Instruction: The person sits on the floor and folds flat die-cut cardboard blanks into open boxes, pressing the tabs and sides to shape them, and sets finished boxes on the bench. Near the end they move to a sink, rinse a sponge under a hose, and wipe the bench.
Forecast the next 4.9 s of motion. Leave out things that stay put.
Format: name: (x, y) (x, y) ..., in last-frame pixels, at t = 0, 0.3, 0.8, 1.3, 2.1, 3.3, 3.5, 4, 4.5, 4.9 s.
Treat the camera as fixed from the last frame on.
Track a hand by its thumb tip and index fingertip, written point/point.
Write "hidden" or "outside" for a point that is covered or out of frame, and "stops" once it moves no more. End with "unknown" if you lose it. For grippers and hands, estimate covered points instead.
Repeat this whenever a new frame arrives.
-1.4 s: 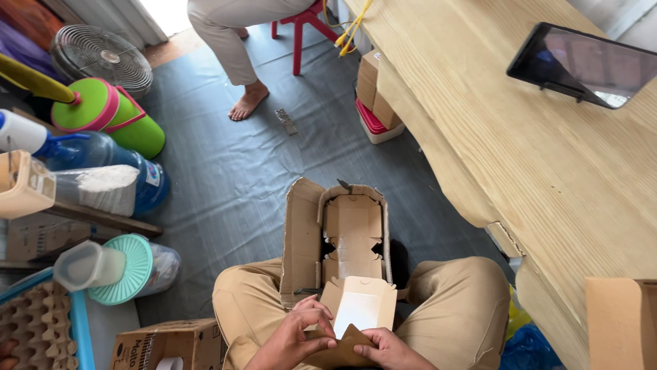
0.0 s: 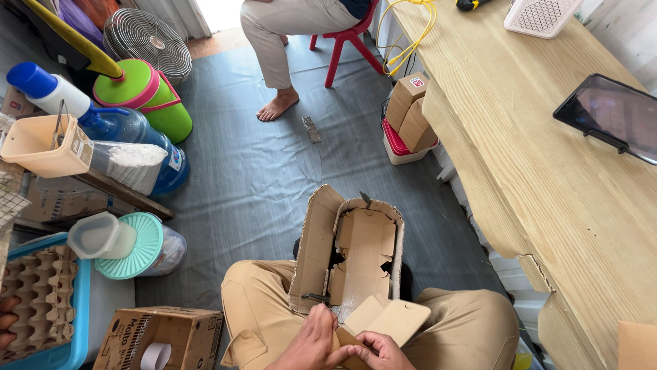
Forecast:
small brown cardboard box blank: (376, 331) (369, 333) (370, 334) (370, 333) (368, 330) (374, 340) (368, 336) (364, 340) (362, 348) (357, 343)
left hand: (354, 350)/(333, 322) (349, 357)/(333, 329) (334, 363)/(336, 333) (339, 339)/(330, 338) (345, 344)/(347, 323) (346, 341)/(332, 317) (346, 345)/(332, 320) (339, 357)/(328, 329) (331, 369)/(329, 330) outside/(324, 339)
right hand: (349, 346)/(347, 347) (349, 350)/(344, 350) (340, 360)/(345, 367) (339, 367)/(349, 369) (342, 355)/(348, 361) (346, 354)/(345, 359) (339, 357)/(346, 365) (336, 364)/(336, 367) outside outside

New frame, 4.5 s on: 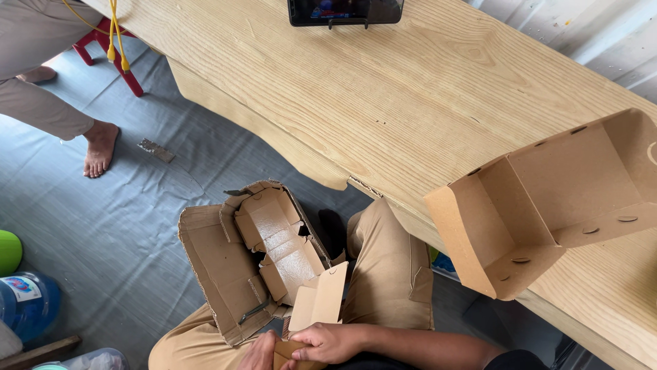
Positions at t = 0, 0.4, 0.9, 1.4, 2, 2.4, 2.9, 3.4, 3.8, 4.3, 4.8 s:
small brown cardboard box blank: (310, 317) (306, 315) (306, 327) (258, 287) (270, 270) (262, 282) (265, 279) (247, 279) (264, 287) (261, 289) (259, 280)
left hand: (298, 353)/(276, 325) (300, 366)/(281, 331) (291, 342)/(266, 320) (269, 315)/(227, 311) (264, 358)/(241, 325) (250, 343)/(233, 342) (250, 326)/(232, 336) (255, 332)/(241, 344) (243, 337)/(227, 349) (251, 337)/(236, 350) (255, 329)/(242, 340)
right hand: (295, 357)/(296, 357) (294, 359)/(306, 355) (290, 339)/(290, 336) (247, 319)/(245, 300) (264, 300)/(259, 283) (262, 333)/(253, 319) (263, 329)/(250, 314) (264, 327)/(257, 321) (261, 342)/(251, 318) (263, 339)/(251, 322) (265, 333)/(254, 318)

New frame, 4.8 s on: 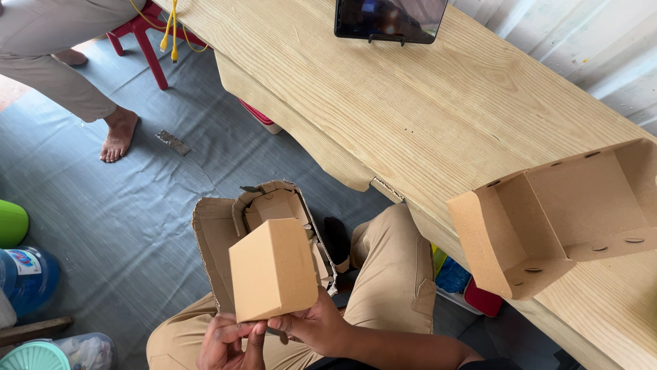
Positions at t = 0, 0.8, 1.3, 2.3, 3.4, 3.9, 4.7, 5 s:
small brown cardboard box blank: (272, 273) (280, 278) (266, 299) (236, 308) (270, 287) (286, 267) (288, 256) (309, 256)
left hand: (263, 321)/(249, 329) (268, 329)/(248, 324) (262, 347)/(217, 281) (196, 355)/(175, 293) (271, 303)/(258, 284) (277, 296)/(272, 285) (244, 314)/(247, 302) (273, 312)/(267, 291)
right hand: (274, 324)/(264, 309) (280, 318)/(271, 292) (278, 335)/(263, 308) outside/(277, 353) (318, 271)/(297, 266) (306, 271)/(294, 273) (307, 282)/(293, 277) (296, 275)/(287, 272)

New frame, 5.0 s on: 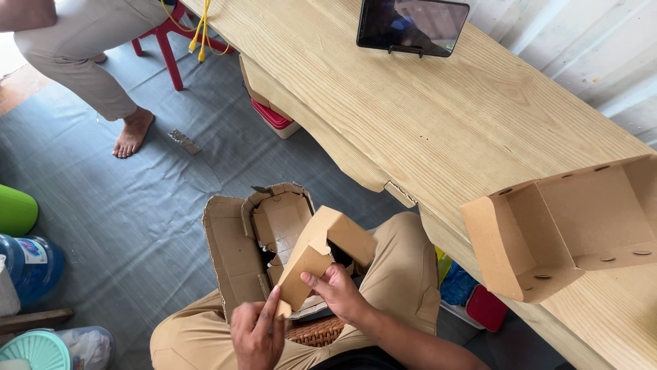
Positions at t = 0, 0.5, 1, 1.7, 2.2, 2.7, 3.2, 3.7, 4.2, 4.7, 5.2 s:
small brown cardboard box blank: (318, 257) (323, 248) (324, 249) (319, 258) (321, 254) (320, 263) (317, 272) (313, 278) (300, 308) (310, 325) (310, 324)
left hand: (280, 311)/(276, 289) (296, 309)/(283, 291) (287, 308)/(276, 294) (281, 301)/(274, 303) (290, 297)/(283, 299) (288, 299)/(268, 280) (286, 300)/(279, 272) (269, 329)/(277, 295) (296, 323)/(284, 308) (298, 360)/(301, 346) (294, 355)/(296, 347)
right hand: (305, 275)/(295, 272) (305, 281)/(296, 278) (299, 287)/(292, 283) (297, 294)/(291, 284) (304, 292)/(297, 283) (305, 289)/(295, 280) (304, 295)/(290, 288) (297, 298)/(286, 287) (314, 338)/(302, 331) (311, 343)/(296, 334) (311, 341)/(302, 338)

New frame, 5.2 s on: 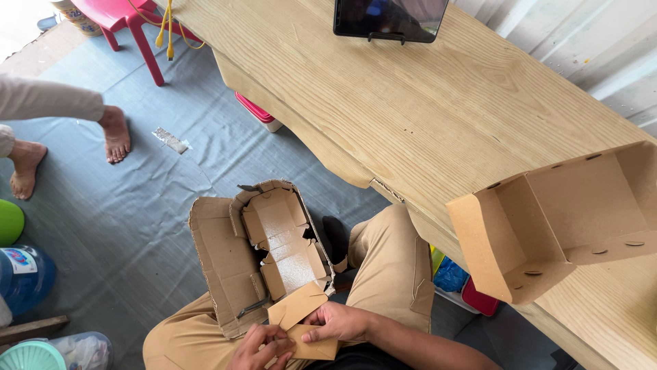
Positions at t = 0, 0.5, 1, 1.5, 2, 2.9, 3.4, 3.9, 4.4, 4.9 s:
small brown cardboard box blank: (304, 322) (304, 322) (309, 325) (311, 326) (300, 298) (303, 290) (298, 322) (304, 330) stops
left hand: (289, 354)/(290, 346) (292, 354)/(293, 344) (300, 343)/(286, 338) (306, 338)/(294, 332) (328, 345)/(266, 298) (273, 325)/(246, 292) (283, 330)/(265, 295) (278, 346)/(268, 326) (285, 349)/(268, 332) (286, 334)/(265, 326)
right hand: (306, 339)/(297, 337) (303, 338)/(296, 335) (300, 332)/(296, 343) (303, 327)/(301, 341) (302, 291)/(286, 298) (298, 320)/(298, 275) (293, 331)/(299, 331) (290, 347)/(294, 342) stops

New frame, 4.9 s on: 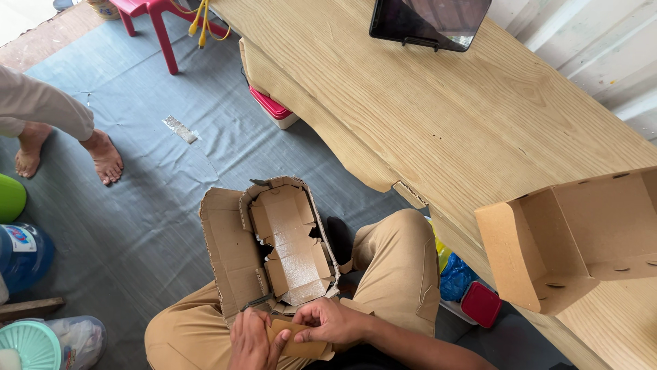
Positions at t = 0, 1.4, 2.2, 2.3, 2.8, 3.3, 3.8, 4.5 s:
small brown cardboard box blank: (306, 333) (323, 325) (294, 257) (295, 257) (304, 249) (306, 237) (304, 258) (298, 253)
left hand: (288, 332)/(267, 322) (305, 335)/(289, 315) (300, 309)/(289, 304) (300, 305)/(286, 303) (289, 288)/(277, 292) (296, 279)/(286, 285) (291, 312)/(262, 250) (265, 277)/(291, 256)
right hand: (296, 342)/(296, 335) (301, 334)/(308, 333) (320, 267)/(312, 247) (319, 267)/(312, 246) (319, 263)/(313, 241) (318, 263)/(312, 243) (316, 268)/(310, 249) (306, 277)/(295, 269)

